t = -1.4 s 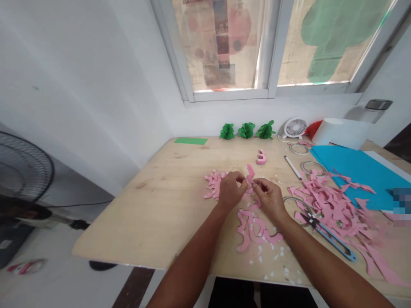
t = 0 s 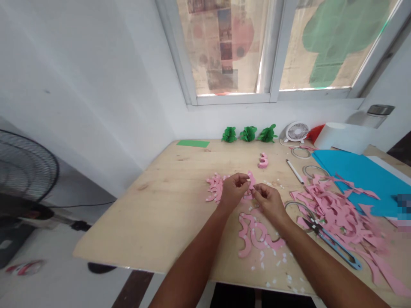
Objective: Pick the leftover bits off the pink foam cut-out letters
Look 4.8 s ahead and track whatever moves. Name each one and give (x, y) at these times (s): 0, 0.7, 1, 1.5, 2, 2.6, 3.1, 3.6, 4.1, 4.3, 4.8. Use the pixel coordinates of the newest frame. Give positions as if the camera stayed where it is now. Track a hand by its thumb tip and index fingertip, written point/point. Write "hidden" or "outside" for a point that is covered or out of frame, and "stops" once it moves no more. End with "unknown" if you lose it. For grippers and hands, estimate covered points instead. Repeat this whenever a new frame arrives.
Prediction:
pink foam cut-out letter: (250, 186) (250, 186) (251, 187) (253, 190) (255, 195) (255, 198) stops
left hand: (251, 184)/(250, 181) (249, 185)/(249, 188) (248, 183)/(244, 188) (252, 185)/(247, 189) (252, 184)/(251, 186) (252, 186)/(253, 183) (252, 186)/(254, 185) (251, 186)/(254, 183) (252, 186)/(251, 189) stops
right hand: (252, 191)/(255, 197) (254, 195)/(251, 199) (255, 189)/(251, 188) (255, 187)/(252, 187) (256, 188)/(256, 192) (254, 191)/(253, 191) stops

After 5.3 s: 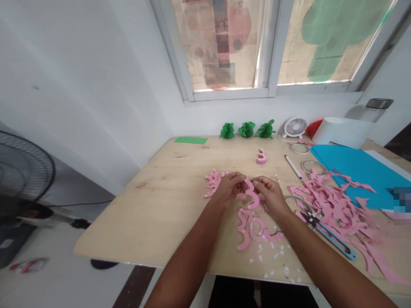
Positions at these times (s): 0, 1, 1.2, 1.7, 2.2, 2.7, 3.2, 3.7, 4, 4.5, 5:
left hand: (246, 177)/(244, 181) (245, 178)/(246, 183) (245, 177)/(244, 182) (247, 178)/(246, 184) (247, 178)/(248, 180) (251, 184)/(255, 183) (251, 182)/(253, 184) (250, 181)/(252, 184) (252, 182)/(254, 183) (252, 182)/(252, 184) (250, 182)/(250, 184)

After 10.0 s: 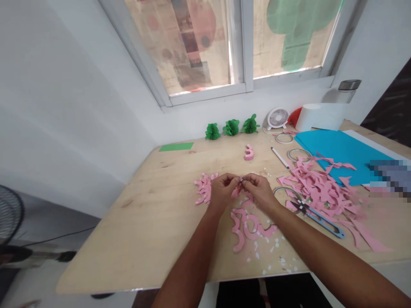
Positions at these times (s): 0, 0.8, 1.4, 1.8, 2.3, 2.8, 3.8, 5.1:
pink foam cut-out letter: (239, 187) (240, 188) (240, 188) (245, 184) (246, 183) (239, 177) (236, 175) (243, 171)
right hand: (242, 183)/(240, 183) (251, 175)/(252, 181) (240, 182)/(238, 182) (245, 178)/(245, 178) (247, 176)/(246, 176) (242, 179)/(239, 181) (238, 183)/(239, 188) (242, 180)/(243, 185)

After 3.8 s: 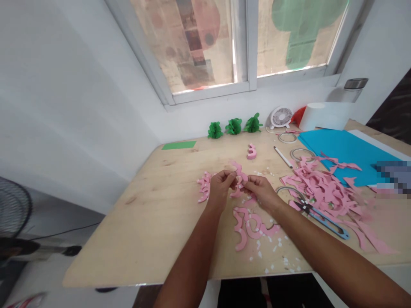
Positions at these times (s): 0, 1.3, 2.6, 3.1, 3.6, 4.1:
pink foam cut-out letter: (240, 174) (247, 170) (248, 167) stops
left hand: (237, 175)/(236, 179) (243, 180)/(242, 183) stops

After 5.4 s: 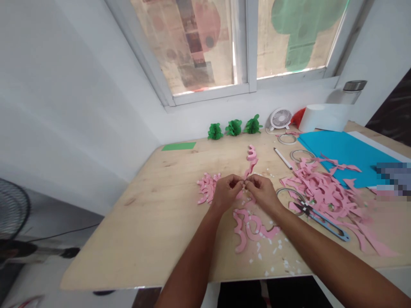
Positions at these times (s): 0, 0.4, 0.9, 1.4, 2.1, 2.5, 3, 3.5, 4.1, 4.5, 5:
left hand: (243, 184)/(244, 186) (243, 184)/(244, 186) (242, 184)/(244, 186) (240, 180)/(240, 183) (240, 181)/(239, 184) (239, 180)/(240, 183) (242, 181)/(241, 184) (242, 182)/(244, 183) (241, 180)/(242, 184) (237, 188)/(240, 185) (236, 192)/(240, 191)
right hand: (246, 184)/(246, 188) (247, 184)/(247, 188) (246, 185)/(244, 188) (249, 183)/(246, 186) (254, 173)/(249, 181) (248, 177)/(250, 185) (247, 177)/(247, 184) (246, 179)/(247, 185) (247, 179)/(247, 183) (251, 176)/(253, 182) (250, 176)/(251, 181)

